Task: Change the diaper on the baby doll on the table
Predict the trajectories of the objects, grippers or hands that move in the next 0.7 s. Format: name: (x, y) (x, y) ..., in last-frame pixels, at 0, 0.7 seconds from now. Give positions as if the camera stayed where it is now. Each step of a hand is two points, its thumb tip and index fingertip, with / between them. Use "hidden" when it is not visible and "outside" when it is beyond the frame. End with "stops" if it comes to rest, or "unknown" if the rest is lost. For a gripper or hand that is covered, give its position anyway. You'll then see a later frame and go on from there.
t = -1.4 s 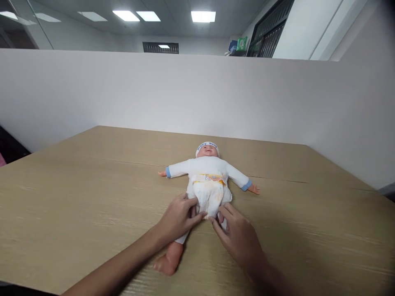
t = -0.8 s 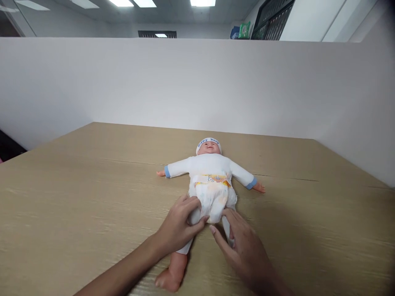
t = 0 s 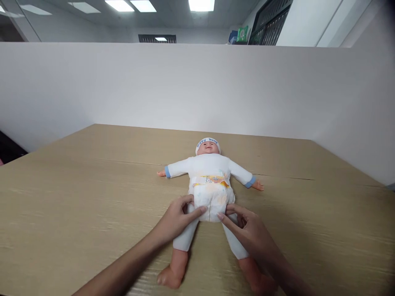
right hand: (219, 214)/(221, 216) (247, 214)/(248, 199)

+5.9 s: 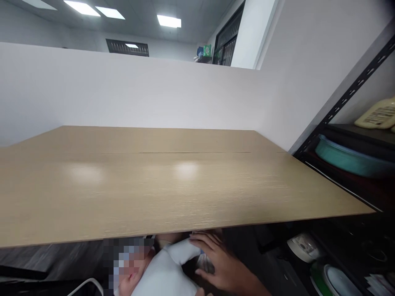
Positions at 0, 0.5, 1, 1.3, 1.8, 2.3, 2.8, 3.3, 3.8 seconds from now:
baby doll in white outfit: (162, 278) outside (197, 275) (198, 247) (193, 228) (185, 189) (182, 162) (183, 152) (184, 151)
left hand: (198, 292)/(206, 280) outside/(179, 271) unknown
right hand: (201, 273)/(190, 242) outside/(149, 273) (229, 245)/(220, 214) (230, 219)/(221, 203) (230, 217)/(229, 208) (212, 182)/(213, 180) (204, 159)/(206, 155) (203, 150)/(205, 144) (211, 151)/(214, 149)

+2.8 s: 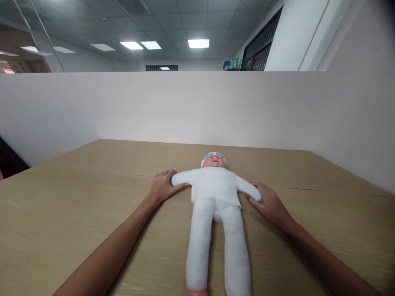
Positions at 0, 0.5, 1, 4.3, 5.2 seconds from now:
baby doll in white outfit: (215, 196) (214, 178) stops
left hand: (187, 185)/(177, 178) (183, 172)/(178, 167) (172, 172)/(170, 172) outside outside
right hand: (248, 195)/(248, 187) (242, 178)/(243, 168) (254, 181)/(256, 177) outside unknown

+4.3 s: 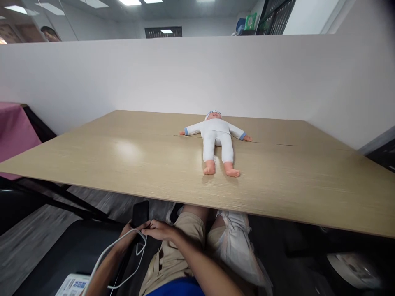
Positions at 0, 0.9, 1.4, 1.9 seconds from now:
black smartphone: (140, 215) (152, 214) (155, 218) (156, 218)
left hand: (143, 214)/(143, 216) (146, 213)/(153, 211) stops

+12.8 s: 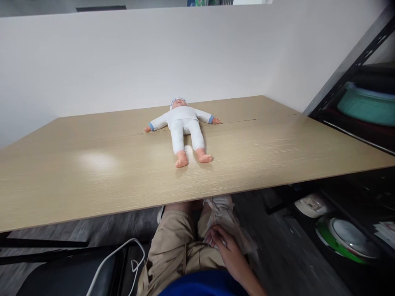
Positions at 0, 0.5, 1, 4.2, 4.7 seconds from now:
right hand: (211, 230)/(208, 240) (211, 232)/(206, 240) (152, 235)/(149, 238) (187, 236)/(183, 251) (191, 234)/(185, 247)

